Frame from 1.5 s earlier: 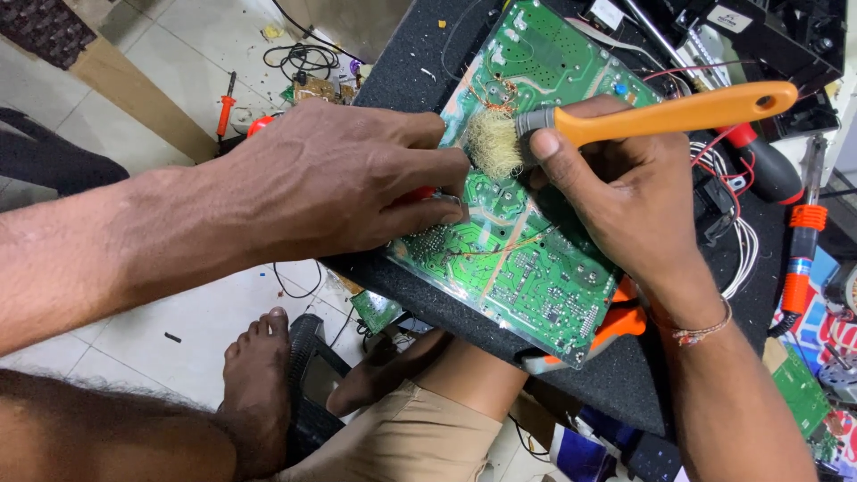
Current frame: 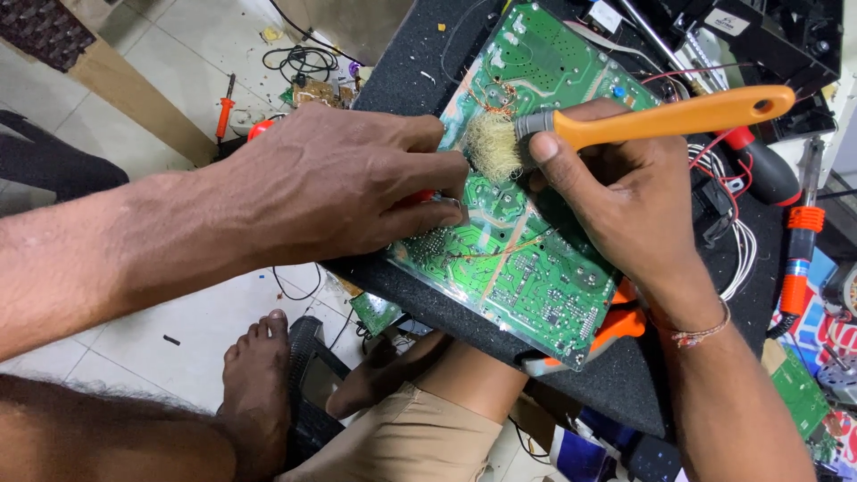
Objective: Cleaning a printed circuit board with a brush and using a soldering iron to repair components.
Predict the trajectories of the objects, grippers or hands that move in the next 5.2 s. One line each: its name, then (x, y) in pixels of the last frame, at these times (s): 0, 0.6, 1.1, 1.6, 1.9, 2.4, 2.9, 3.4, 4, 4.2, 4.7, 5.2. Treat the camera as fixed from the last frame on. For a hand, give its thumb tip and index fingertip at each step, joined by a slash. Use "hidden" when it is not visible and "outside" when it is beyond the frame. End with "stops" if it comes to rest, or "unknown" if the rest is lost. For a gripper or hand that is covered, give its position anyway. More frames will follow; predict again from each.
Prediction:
left hand: (446, 212)/(437, 187) (447, 214)/(434, 190) (449, 213)/(434, 188) (449, 212)/(433, 188) (448, 213)/(433, 188) (449, 213)/(433, 189) (450, 214)/(431, 187) (452, 216)/(430, 192) (451, 220)/(433, 196) (448, 224)/(433, 199) (443, 225)/(428, 200) (442, 225)/(423, 201)
right hand: (537, 149)/(540, 134) (534, 149)/(541, 132) (534, 151)/(540, 134) (535, 150)/(539, 135) (534, 148)/(540, 134) (534, 150)/(538, 136) (536, 148)/(539, 136) (537, 152)/(540, 138) (535, 153)/(540, 141) (536, 154)/(540, 142) (536, 154)/(540, 144) (533, 159)/(537, 151)

